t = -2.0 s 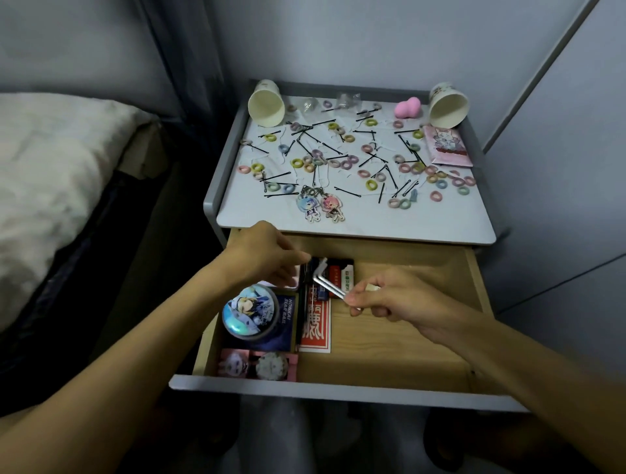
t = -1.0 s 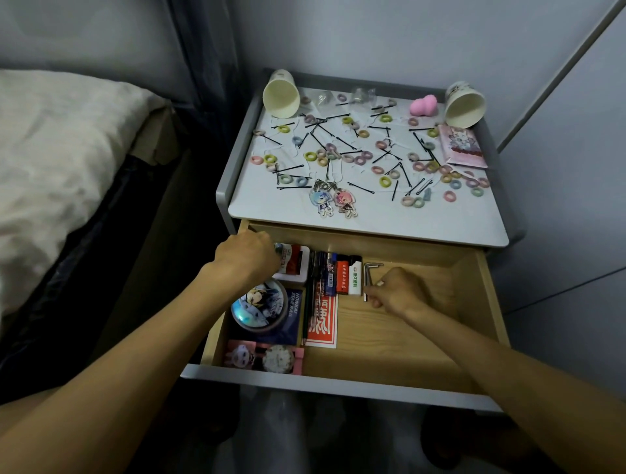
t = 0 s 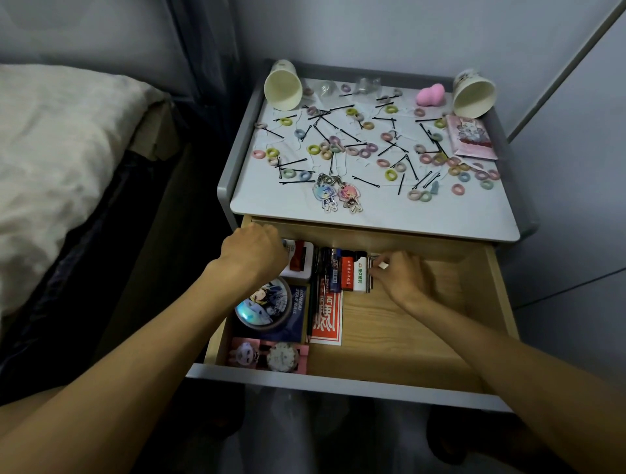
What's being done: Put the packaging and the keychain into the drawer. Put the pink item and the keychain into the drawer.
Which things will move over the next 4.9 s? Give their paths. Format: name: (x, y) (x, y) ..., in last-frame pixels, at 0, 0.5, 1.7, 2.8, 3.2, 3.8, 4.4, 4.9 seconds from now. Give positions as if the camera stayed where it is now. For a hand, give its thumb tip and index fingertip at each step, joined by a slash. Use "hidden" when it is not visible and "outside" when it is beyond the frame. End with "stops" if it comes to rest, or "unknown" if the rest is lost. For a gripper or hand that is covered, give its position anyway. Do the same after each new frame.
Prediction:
small white and blue eraser: (382, 265) (384, 262) (386, 279) (379, 272) stops
pink makeup sponge: (430, 95) (430, 95) (430, 95) (430, 95) (430, 95) (437, 94) (431, 75) (431, 105)
pink cartoon packet: (471, 136) (471, 136) (471, 136) (471, 136) (471, 136) (462, 119) (467, 119) (474, 127)
left hand: (276, 242)/(269, 247) (276, 241)/(268, 243) (280, 242)/(269, 237) (341, 219)/(330, 226) (401, 121)/(400, 120) (434, 96)/(430, 83) (430, 86)/(422, 86) (430, 116)/(434, 132)
right hand: (370, 267)/(373, 266) (378, 267)/(378, 259) (380, 289)/(390, 282) (416, 234)/(414, 235) (468, 133)/(475, 135) (454, 141)/(467, 125) (452, 144)/(485, 107) (434, 164)/(468, 102)

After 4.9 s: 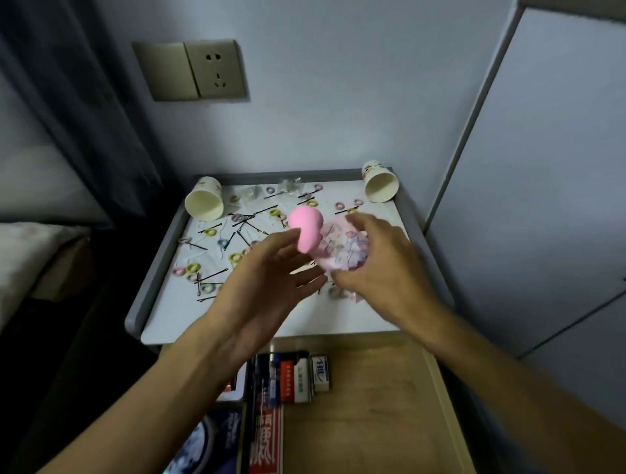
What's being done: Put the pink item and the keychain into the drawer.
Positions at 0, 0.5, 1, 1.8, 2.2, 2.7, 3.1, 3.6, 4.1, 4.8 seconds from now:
pink makeup sponge: (306, 226) (286, 285) (288, 307) (328, 292) (340, 284) (356, 275) (360, 286) (359, 295) (362, 374) (353, 405)
pink cartoon packet: (341, 246) (296, 336) (313, 354) (312, 343) (336, 335) (365, 329) (383, 355) (382, 368) outside (335, 407)
anime charm keychains: hidden hidden hidden (255, 304) (266, 299) (266, 298) (274, 297) (274, 299) (285, 354) (299, 396)
left hand: (300, 241)/(319, 245) (285, 301)/(296, 301) (282, 330)/(290, 298) (256, 309)/(235, 292) (250, 295)/(241, 286) (278, 295)/(254, 281) (281, 298)/(250, 273) (274, 294)/(260, 277) (298, 370)/(294, 351) (311, 410)/(303, 395)
right hand: (324, 277)/(344, 215) (305, 321)/(297, 293) (324, 342)/(303, 302) (319, 291)/(316, 294) (333, 280)/(328, 283) (346, 270)/(343, 272) (349, 288)/(343, 289) (350, 298)/(342, 296) (354, 382)/(350, 367) (354, 423)/(351, 396)

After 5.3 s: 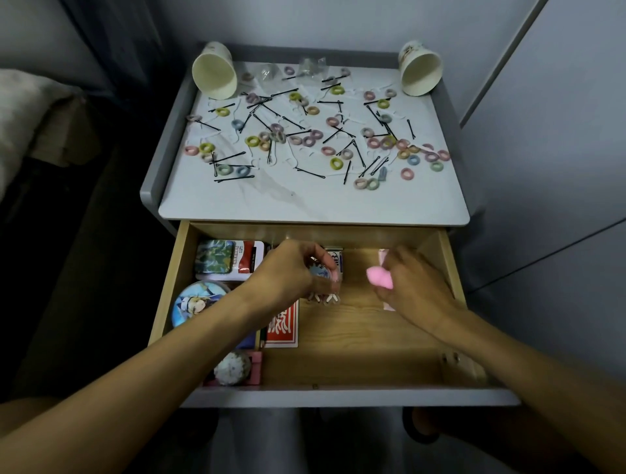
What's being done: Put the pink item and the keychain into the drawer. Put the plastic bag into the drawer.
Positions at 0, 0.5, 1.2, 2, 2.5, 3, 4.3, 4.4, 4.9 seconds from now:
pink makeup sponge: (379, 278) hidden hidden hidden (413, 260) stops
pink cartoon packet: (388, 283) (396, 282) (402, 283) stops
anime charm keychains: (326, 279) (327, 278) (327, 276) (331, 279) (335, 279) (331, 292) (313, 305) stops
left hand: (339, 288)/(336, 275) (338, 288)/(335, 273) (341, 286)/(337, 271) (335, 274)/(336, 268) (335, 279)/(337, 255) (331, 264)/(330, 258) (297, 281)/(304, 274) stops
right hand: (375, 287)/(383, 270) (387, 284)/(387, 259) (402, 294)/(396, 251) (429, 294)/(417, 269) (336, 264)/(329, 266) (326, 285)/(330, 278) (324, 302)/(324, 299) (324, 304)/(325, 299) (337, 298)/(332, 288)

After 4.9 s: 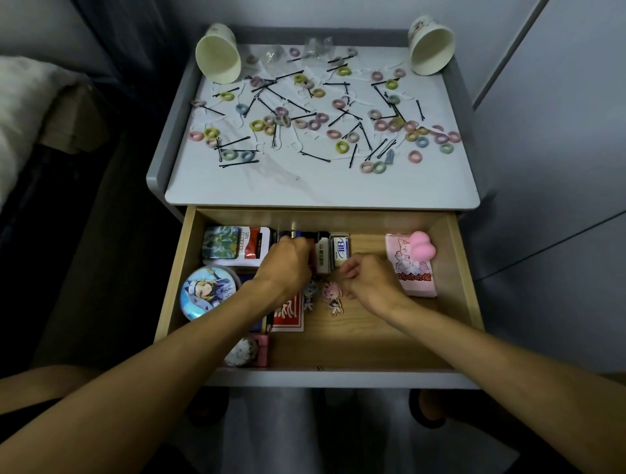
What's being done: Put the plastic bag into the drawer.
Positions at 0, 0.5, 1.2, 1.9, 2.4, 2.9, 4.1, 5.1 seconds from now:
small clear plastic bag: (319, 47) (319, 47) (314, 45) (339, 9) (374, 100) (343, 196) (371, 262) (365, 261)
small clear plastic bag: (273, 55) (273, 55) hidden hidden (323, 165) (330, 224) (312, 256) (315, 265)
left hand: (305, 264)/(310, 257) (307, 188)/(310, 190) (283, 54)/(281, 40) (277, 29)/(282, 0) (310, 153)/(334, 155) (331, 180)/(342, 210) (299, 246)/(310, 227) (305, 255)/(311, 229)
right hand: (344, 284)/(339, 274) (360, 203)/(352, 197) (314, 59)/(313, 43) outside (384, 128)/(372, 108) (357, 199)/(342, 186) (382, 247)/(376, 236) (318, 252)/(322, 240)

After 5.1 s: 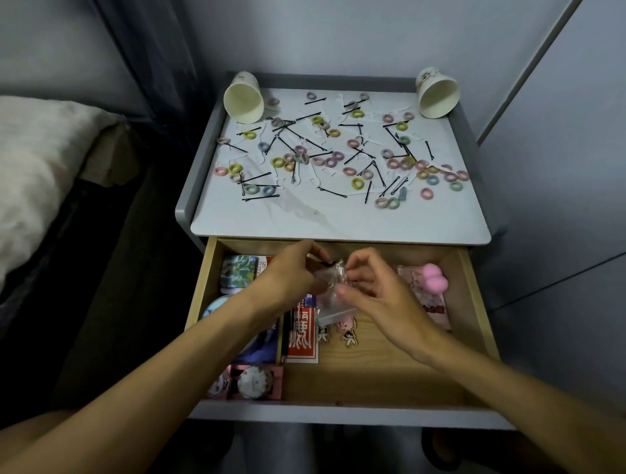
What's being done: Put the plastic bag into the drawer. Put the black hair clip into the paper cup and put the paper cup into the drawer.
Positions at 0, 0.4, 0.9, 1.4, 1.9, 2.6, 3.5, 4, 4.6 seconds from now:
small clear plastic bag: (333, 297) (377, 286) stops
white paper cup: (437, 95) (437, 95) (437, 95) (437, 95) (437, 97) (439, 97) (444, 112) (320, 177) (321, 165)
left hand: (324, 287)/(330, 262) (335, 275)/(332, 255) (335, 274)/(332, 260) (372, 200)/(375, 198) (419, 103)/(423, 82) (428, 105)/(443, 80) (440, 148)/(454, 75) (349, 198)/(316, 140) (345, 181)/(315, 129)
right hand: (339, 286)/(342, 273) (381, 290)/(375, 281) (378, 293)/(370, 279) (442, 192)/(433, 185) (456, 89)/(452, 73) (461, 78)/(460, 75) (453, 96)/(459, 87) (432, 145)/(448, 145) (420, 147)/(425, 158)

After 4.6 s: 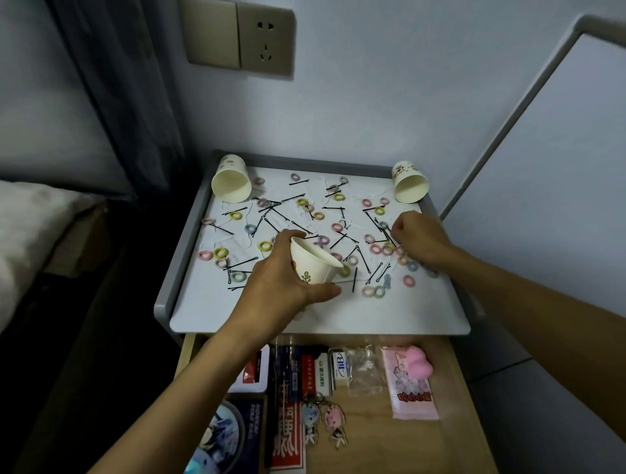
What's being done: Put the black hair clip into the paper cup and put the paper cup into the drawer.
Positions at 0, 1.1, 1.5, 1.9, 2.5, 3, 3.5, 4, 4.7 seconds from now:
white paper cup: (314, 262) (310, 262) (303, 260) (304, 258) (296, 247) (288, 246) (292, 246) (293, 246) (283, 240)
black hair pins: (388, 235) (381, 213) (319, 253) (317, 240) hidden hidden hidden hidden hidden
black hair pins: (373, 208) (373, 208) (373, 208) (373, 208) (373, 208) (364, 208) (362, 199) (356, 225) (333, 195)
left hand: (341, 287)/(310, 232) (336, 286)/(305, 234) (325, 291)/(297, 229) (319, 292)/(296, 222) (321, 274)/(288, 215) (313, 274)/(281, 215) (316, 272)/(285, 214) (319, 272)/(287, 215) (311, 264)/(276, 208)
right hand: (398, 233)/(403, 244) (393, 214)/(387, 213) (329, 245)/(320, 246) (320, 245)/(317, 238) (369, 206)/(366, 205) (369, 208)/(369, 207) (364, 205)/(361, 204) (362, 222)/(366, 227) (337, 201)/(335, 198)

